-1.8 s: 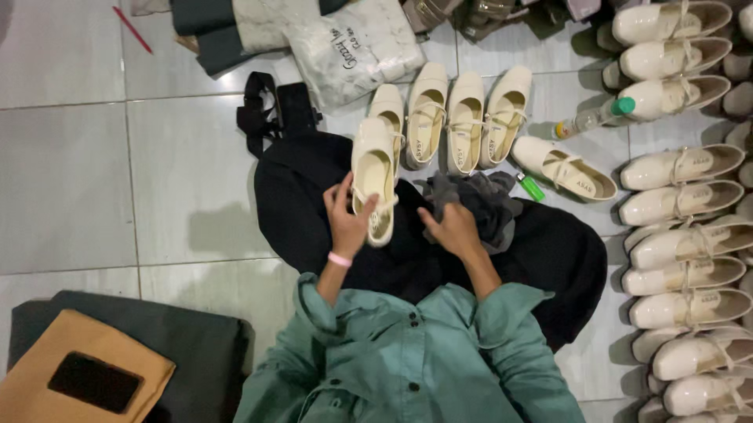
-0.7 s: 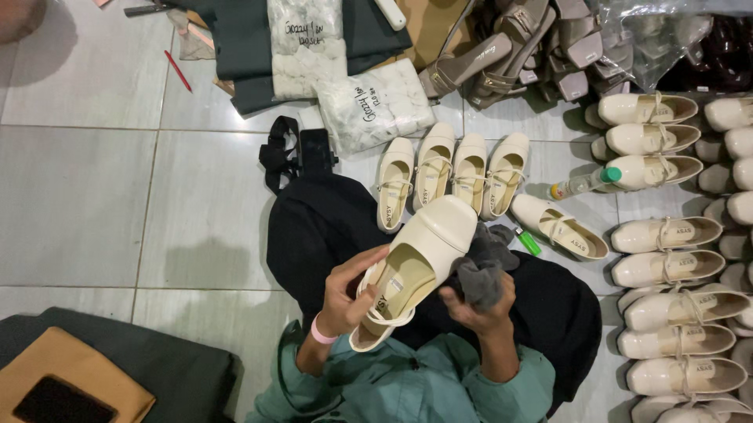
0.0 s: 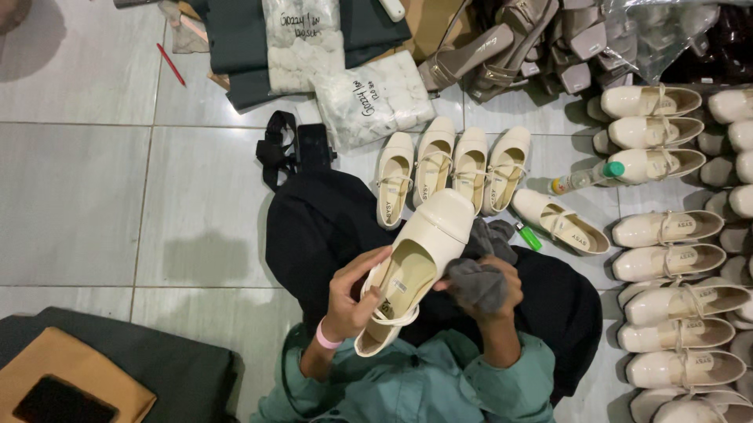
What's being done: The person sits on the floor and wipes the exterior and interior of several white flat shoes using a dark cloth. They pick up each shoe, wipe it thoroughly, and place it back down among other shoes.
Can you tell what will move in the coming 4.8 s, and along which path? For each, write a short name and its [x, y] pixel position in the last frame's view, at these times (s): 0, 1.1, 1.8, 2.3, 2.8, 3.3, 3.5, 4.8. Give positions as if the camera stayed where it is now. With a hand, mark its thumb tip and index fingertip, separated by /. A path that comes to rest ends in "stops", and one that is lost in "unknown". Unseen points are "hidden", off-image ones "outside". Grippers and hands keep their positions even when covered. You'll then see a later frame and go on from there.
cream flat shoe with strap: [415, 270] [374, 172] [368, 188] [370, 180] [368, 179] [372, 174] [373, 188] [373, 188]
cream flat shoe with strap: [434, 161] [434, 161] [434, 161] [434, 161] [434, 161] [434, 161] [434, 161] [624, 223]
cream flat shoe with strap: [560, 221] [560, 221] [560, 221] [560, 221] [560, 221] [569, 216] [575, 212] outside
dark grey cloth: [480, 270] [475, 234] [469, 247] [463, 245] [486, 258] [501, 257] [493, 251] [540, 366]
left hand: [375, 286]/[388, 250] [368, 185]/[363, 166] [364, 190]/[357, 174] [363, 185]/[357, 169] [370, 182]/[363, 169] [412, 215]/[405, 200] [434, 228]/[433, 211] [589, 237]/[570, 220]
right hand: [434, 277]/[462, 277] [398, 216]/[416, 215] [419, 226]/[432, 217] [416, 228]/[437, 228] [540, 245]/[556, 257] [573, 237]/[592, 233] [554, 225]/[568, 225] outside

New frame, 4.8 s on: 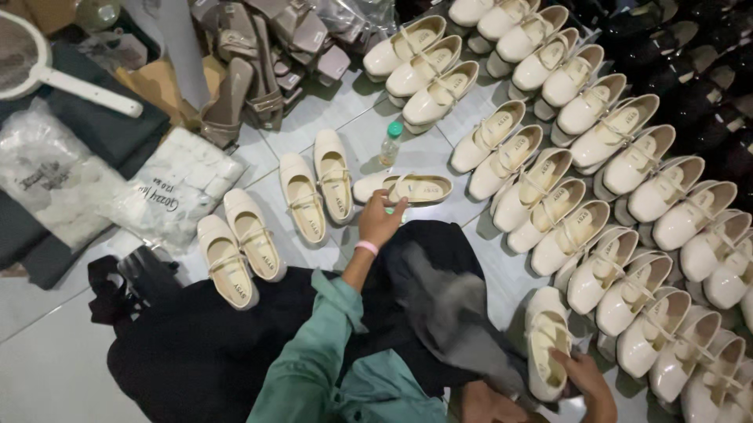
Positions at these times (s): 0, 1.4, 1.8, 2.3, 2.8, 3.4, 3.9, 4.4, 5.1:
cream flat shoe with strap: [402, 189] [303, 309] [302, 313] [291, 309] [302, 312] [276, 310] [284, 304] [287, 300] [245, 293]
cream flat shoe with strap: [547, 343] hidden [478, 371] stops
dark grey cloth: [456, 320] [484, 281] [421, 272] [422, 231] [416, 188] [405, 163] [406, 158] [409, 164] [408, 231]
small clear bottle with green cap: [391, 145] [391, 145] [391, 145] [391, 145] [391, 145] [375, 164] [378, 164] [377, 169] [406, 188]
left hand: [409, 202]/[391, 193] [276, 327]/[267, 325] [274, 324]/[259, 315] [263, 325]/[253, 306] [273, 323]/[270, 299] [243, 321]/[252, 290] [246, 318]/[242, 290] [244, 325]/[234, 297] [188, 361]/[129, 346]
right hand: [549, 343]/[552, 351] [481, 227]/[484, 234] [357, 254]/[366, 248] [404, 173]/[424, 167] [381, 163]/[404, 137] [375, 158]/[400, 145] [378, 157]/[398, 161] [379, 160]/[396, 164] [434, 180]/[407, 158]

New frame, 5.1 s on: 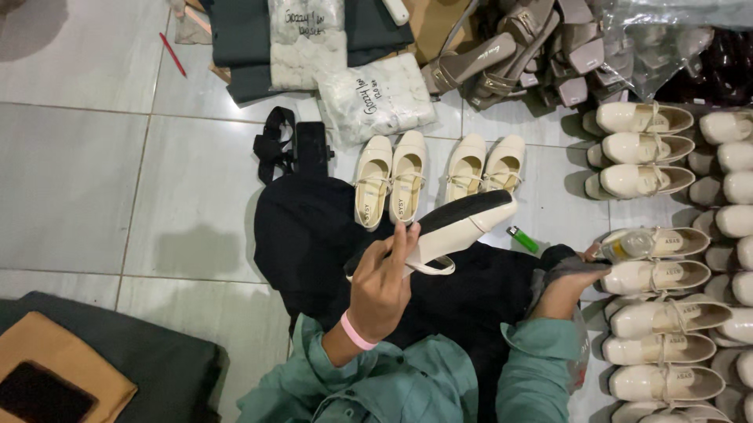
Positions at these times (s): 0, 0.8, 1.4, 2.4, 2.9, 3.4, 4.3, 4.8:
cream flat shoe with strap: [440, 231] [408, 292] [412, 270] [412, 278] [417, 282] [425, 294] [424, 301] [429, 303]
dark grey cloth: [565, 276] [582, 247] [533, 298] [516, 311] [521, 307] [523, 309] [527, 307] [529, 302]
small clear bottle with green cap: [624, 247] [577, 222] [579, 209] stops
left hand: [403, 256]/[402, 218] [397, 301]/[410, 252] [424, 292]/[421, 238] [413, 300]/[422, 243] [416, 309]/[423, 244] [421, 329]/[437, 248] [415, 331]/[435, 253] [414, 335]/[435, 262]
right hand: [650, 258]/[629, 219] [602, 215]/[600, 230] [480, 276]/[488, 267] [440, 290]/[449, 289] [449, 302]/[461, 300] [473, 296]/[479, 288] [480, 291]/[492, 287] [479, 295]/[488, 293]

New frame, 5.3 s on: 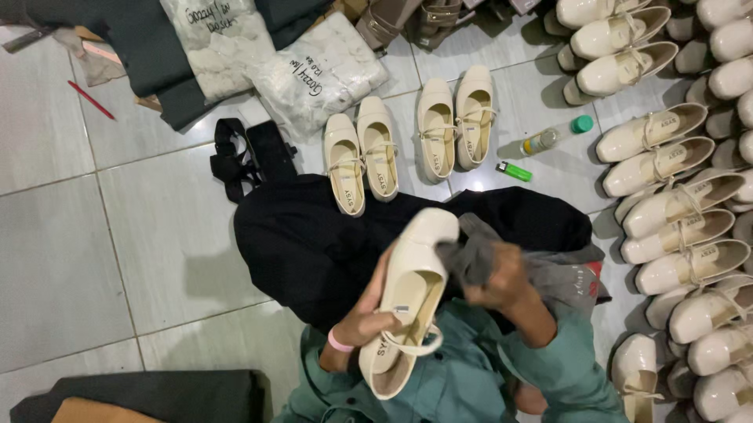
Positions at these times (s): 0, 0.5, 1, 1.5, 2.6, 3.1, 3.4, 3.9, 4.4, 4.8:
cream flat shoe with strap: [411, 300] [412, 303] [421, 279] [411, 263] [418, 267] [421, 267] [411, 291] [410, 291] [408, 285] [402, 282]
dark grey cloth: [525, 267] [522, 269] [533, 266] [523, 270] [526, 269] [524, 270] [534, 275] [533, 255] [523, 282] [523, 280]
left hand: [394, 321]/[404, 238] [396, 323]/[413, 240] [413, 282]/[415, 237] [391, 251]/[394, 215] [396, 262]/[399, 228] [398, 258]/[404, 227] [393, 261]/[400, 226] [414, 257]/[421, 232] [408, 256]/[418, 227] [403, 252]/[413, 223]
right hand: [462, 273]/[466, 263] [467, 266]/[477, 264] [451, 265]/[455, 258] [435, 279]/[445, 270] [441, 266]/[449, 257] [431, 280]/[442, 267] [453, 278]/[455, 264] [444, 245]/[449, 238] [438, 314]/[459, 299] [430, 302]/[445, 292]

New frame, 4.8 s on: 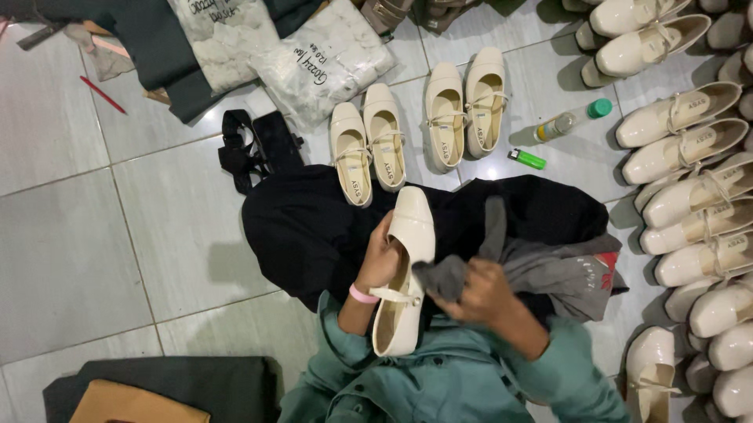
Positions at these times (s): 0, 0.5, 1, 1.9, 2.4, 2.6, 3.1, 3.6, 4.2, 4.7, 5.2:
cream flat shoe with strap: [405, 271] [406, 267] [405, 259] [417, 234] [439, 258] [424, 263] [419, 266] [417, 264] [430, 272] [430, 288] [404, 272]
dark grey cloth: [529, 273] [522, 272] [509, 295] [517, 285] [549, 273] [548, 275] [525, 278] [532, 268] [529, 288] [525, 298] [521, 296]
left hand: [405, 241]/[416, 212] [410, 224]/[416, 205] [403, 210]/[413, 197] [406, 211]/[414, 197] [451, 294]/[448, 220] [442, 272]/[437, 234] [414, 248]/[417, 226] [419, 241]/[418, 234] [422, 263]/[424, 241] [424, 274]/[419, 256] [415, 265]/[423, 260]
right hand: [432, 294]/[447, 284] [433, 277]/[443, 275] [422, 343]/[450, 330] [426, 309]/[451, 288] [477, 251]/[474, 230] [460, 235]/[462, 238] [437, 282]/[460, 284] [446, 259]/[467, 271] [458, 312]/[473, 303] [468, 335]/[494, 302] [448, 315]/[472, 306]

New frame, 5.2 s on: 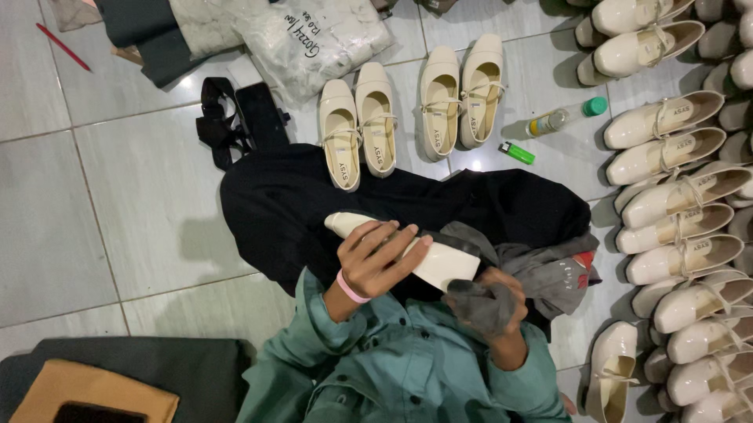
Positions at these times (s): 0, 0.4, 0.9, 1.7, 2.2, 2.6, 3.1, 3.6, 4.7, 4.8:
cream flat shoe with strap: [406, 251] [410, 258] [408, 252] [399, 247] [391, 241] [385, 243] [410, 253] [415, 255] [383, 223] [382, 221]
dark grey cloth: [518, 280] [519, 278] [520, 277] [518, 275] [521, 274] [525, 273] [516, 273] stops
left hand: [417, 244]/[427, 239] [416, 245]/[423, 239] [415, 243]/[423, 236] [418, 250]/[428, 240] [413, 252]/[405, 251] [398, 247]/[396, 241] [403, 237]/[394, 225] [394, 211]/[404, 186] [363, 176]/[349, 156] [364, 175]/[347, 155]
right hand: [443, 295]/[468, 288] [443, 293]/[471, 276] [450, 293]/[482, 270] [456, 284]/[476, 274] [455, 286]/[470, 278] [453, 273]/[461, 282] [442, 274]/[447, 271] [424, 267]/[450, 271] [461, 294]/[462, 290] [462, 292]/[465, 287]

